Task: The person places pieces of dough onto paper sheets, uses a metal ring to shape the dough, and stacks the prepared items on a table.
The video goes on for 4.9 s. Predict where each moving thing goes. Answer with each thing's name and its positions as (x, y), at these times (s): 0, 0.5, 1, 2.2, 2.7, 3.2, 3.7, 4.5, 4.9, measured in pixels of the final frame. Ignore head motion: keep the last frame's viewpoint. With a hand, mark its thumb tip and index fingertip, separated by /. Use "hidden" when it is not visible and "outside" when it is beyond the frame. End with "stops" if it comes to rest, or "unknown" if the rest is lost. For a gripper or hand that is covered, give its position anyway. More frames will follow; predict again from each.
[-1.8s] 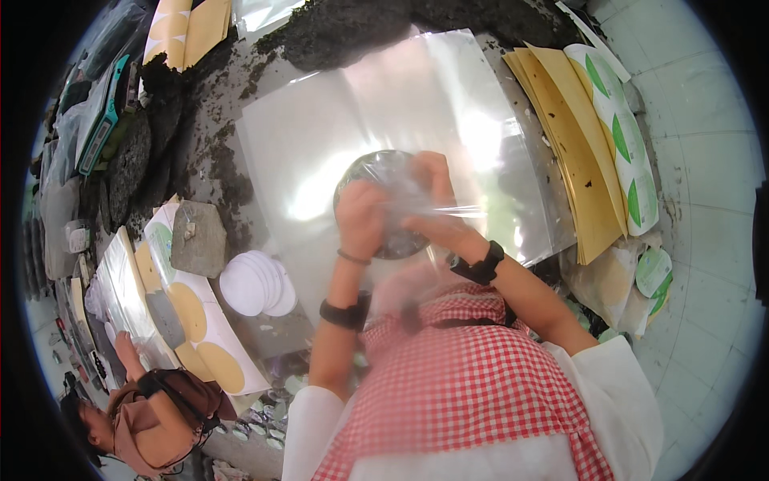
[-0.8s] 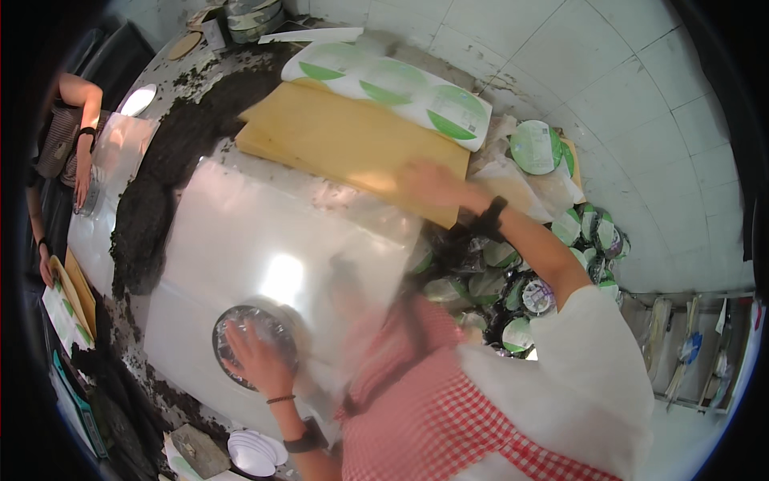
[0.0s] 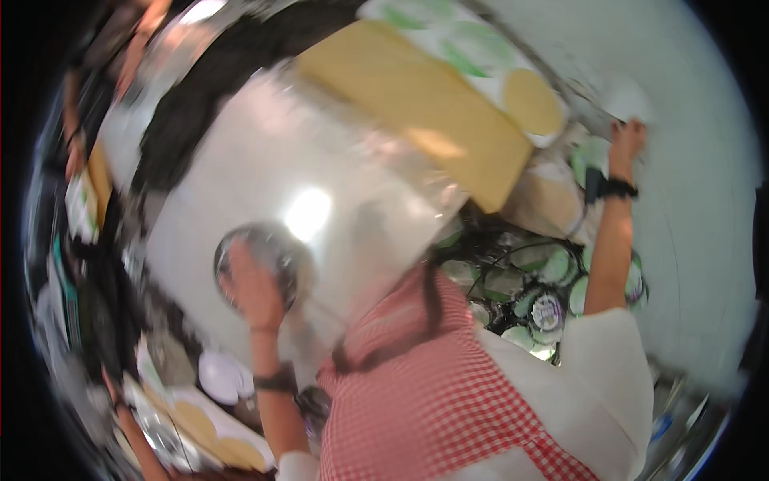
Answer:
metal ring mold: (260, 268) (260, 268) (260, 268) (329, 176) (295, 198) (295, 189) (298, 190) (298, 186) (296, 311)
plastic-wrapped dark round cake: (258, 268) (261, 270) (258, 270) (259, 316) hidden hidden hidden hidden hidden
round green and white label: (625, 101) (240, 280) (239, 283) (255, 323) hidden hidden hidden hidden hidden
clear plastic sheet: hidden hidden hidden (282, 259) (282, 259) (288, 272) (290, 262) (293, 267) (314, 273)
left hand: (264, 269)/(240, 245) (294, 274)/(275, 248) (260, 287)/(236, 260) (267, 292)/(257, 274) (313, 360)/(303, 358) (297, 353)/(296, 346) (318, 357)/(306, 350) (304, 349)/(300, 348) (226, 317)/(218, 312)
right hand: (621, 113)/(618, 111) (298, 275)/(270, 283) (244, 277)/(226, 251) (367, 177)/(380, 166) (324, 242)/(311, 243) (323, 241)/(307, 238) (320, 243)/(316, 243) (320, 241)/(314, 237) (345, 328)/(330, 335)

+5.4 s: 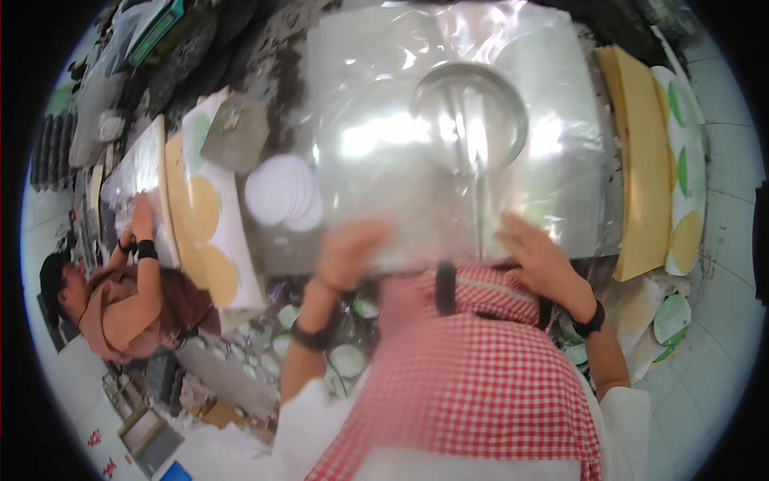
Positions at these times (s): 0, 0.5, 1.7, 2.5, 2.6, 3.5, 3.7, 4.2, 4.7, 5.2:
dark round cake: hidden outside (480, 113) (456, 134) (448, 139) (453, 136) (458, 134) (461, 133) (463, 135) (468, 136)
clear plastic sheet: (457, 138) (457, 138) (457, 138) (457, 138) (448, 129) (445, 130) (451, 125) (453, 119) (441, 114) (449, 146)
left hand: (362, 240)/(366, 232) (273, 210)/(267, 208) (421, 131)/(399, 89) (442, 164)/(446, 113) (450, 167)/(455, 120) (476, 268)/(468, 239) (444, 204)/(431, 171) (457, 155)/(469, 139) (420, 88)/(403, 53) (474, 145)/(470, 100)
right hand: (512, 256)/(513, 221) (544, 10)/outside (495, 173)/(482, 135) (480, 142)/(473, 113) (514, 173)/(523, 143) (453, 193)/(452, 180) (453, 198)/(460, 188) (484, 135)/(496, 104) (448, 146)/(457, 129) (460, 130)/(467, 129)

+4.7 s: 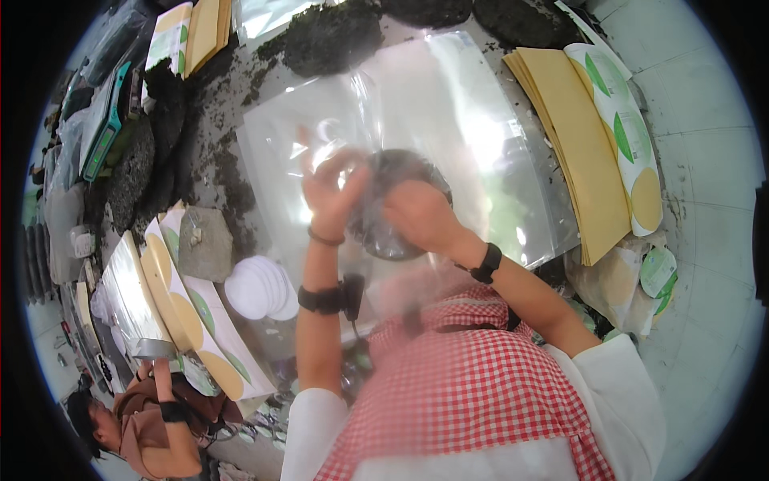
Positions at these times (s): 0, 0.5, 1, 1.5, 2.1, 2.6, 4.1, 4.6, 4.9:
metal ring mold: (396, 204) (396, 204) (396, 204) (396, 204) (396, 204) (396, 204) (401, 245) (490, 177) (452, 165)
round green and white label: (632, 136) (632, 136) (632, 136) (626, 134) (587, 131) (396, 211) (395, 209) hidden hidden
clear plastic sheet: (379, 174) (399, 204) (395, 204) (378, 207) (392, 202) (397, 205) (394, 210) hidden hidden
left hand: (347, 175)/(326, 141) (406, 213)/(393, 172) (409, 206)/(411, 186) (396, 207)/(396, 190) (407, 202)/(385, 168) (427, 223)/(411, 188) (448, 233)/(439, 199) (337, 376)/(340, 372) (373, 316)/(369, 309)
right hand: (386, 218)/(390, 200) (393, 199)/(399, 196) (427, 179)/(439, 174) (613, 144)/(616, 141) (568, 182)/(567, 166) (422, 246)/(403, 212) (457, 209)/(463, 200) (482, 224)/(484, 222) (460, 213)/(460, 213)

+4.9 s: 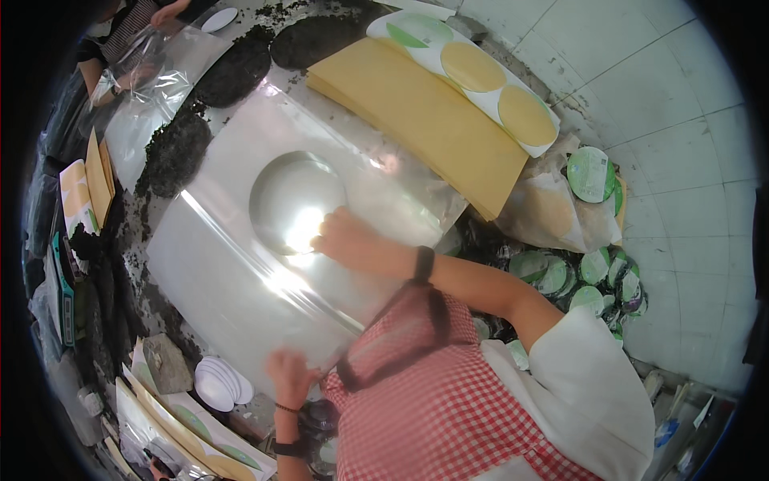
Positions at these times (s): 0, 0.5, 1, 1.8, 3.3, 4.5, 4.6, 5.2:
metal ring mold: (298, 206) (304, 200) (307, 200) (301, 196) (257, 266) stops
dark round cake: (233, 71) (233, 71) (233, 71) (233, 71) (233, 71) (261, 127) (258, 133) (246, 157)
clear plastic sheet: (294, 234) (289, 267) (297, 270) (291, 270) (282, 244) stops
white paper disc with purple print: hidden hidden hidden hidden (216, 378) (186, 388) (186, 391) (212, 288)
left hand: (311, 366)/(303, 362) (283, 348)/(279, 340) (314, 352)/(308, 350) (299, 341)/(295, 344) (227, 383)/(222, 384) (193, 407)/(192, 409) (195, 407)/(190, 409) (217, 324)/(209, 303)
right hand: (325, 244)/(324, 244) (330, 240)/(329, 238) (334, 241)/(331, 237) (331, 235)/(326, 235) (262, 113)/(258, 92) (310, 107)/(278, 102) (313, 109)/(280, 104) (299, 146)/(267, 132)

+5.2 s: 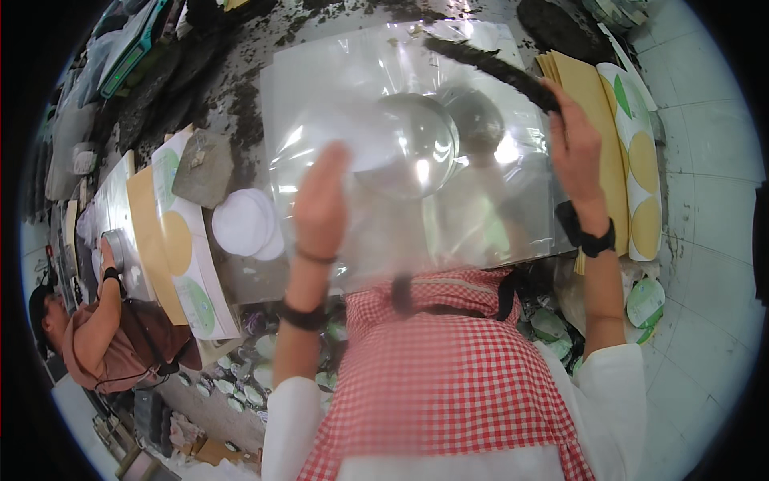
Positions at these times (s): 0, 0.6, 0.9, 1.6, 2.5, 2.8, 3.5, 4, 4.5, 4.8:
dark round cake: (495, 72) (409, 143) (407, 152) (404, 167) (405, 167) (402, 164) (405, 165) stops
clear plastic sheet: (408, 150) (408, 150) (408, 150) (413, 159) (409, 124) (410, 123) (402, 169) (391, 169) (380, 176) (381, 178)
left hand: (328, 173)/(342, 149) (407, 186)/(395, 108) (402, 179)/(395, 112) (427, 189)/(438, 150) (409, 178)/(410, 156) (406, 184)/(410, 168) (394, 177)/(401, 156) (411, 175)/(417, 152) stops
right hand: (552, 114)/(547, 82) (430, 171)/(413, 111) (420, 163)/(410, 111) (490, 230)/(486, 212) (414, 221)/(410, 212) (431, 166)/(445, 119) (407, 161)/(415, 154) (436, 198)/(433, 164) (611, 106)/(613, 103) (613, 98)/(624, 103)

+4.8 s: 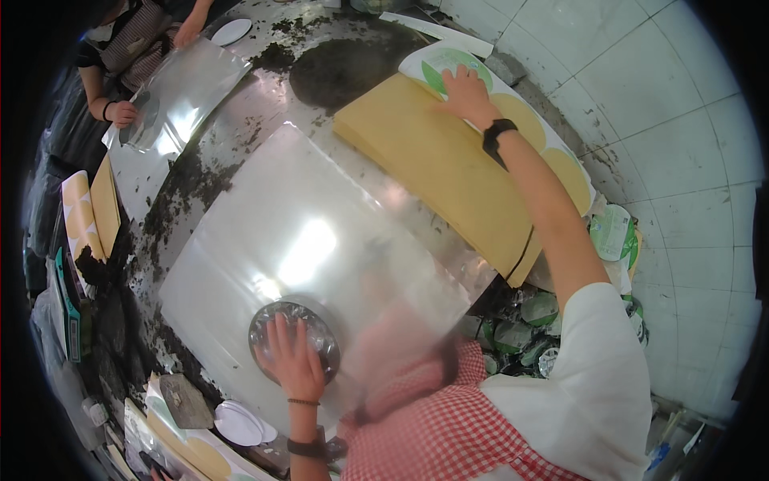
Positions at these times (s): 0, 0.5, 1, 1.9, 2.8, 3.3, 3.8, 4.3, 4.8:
metal ring mold: (294, 343) (294, 343) (294, 343) (294, 343) (362, 260) (326, 285) (331, 286) (330, 284) (327, 425)
dark round cake: (293, 345) (294, 343) (294, 341) (293, 345) (288, 367) hidden hidden hidden hidden
round green and white label: (455, 72) (441, 70) (323, 344) (285, 359) (285, 377) hidden hidden hidden hidden
clear plastic sheet: (293, 345) (294, 342) (295, 338) (296, 341) (289, 365) hidden hidden hidden hidden
clear plastic sheet: hidden hidden hidden hidden (299, 308) (299, 308) (309, 312) (315, 322) (312, 326)
right hand: (437, 85)/(452, 79) (456, 48)/(459, 51) (343, 320)/(304, 326) (277, 363)/(252, 346) (406, 247)/(412, 237) (360, 334)/(354, 329) (358, 329)/(352, 324) (357, 327)/(348, 319) (400, 422)/(397, 419)

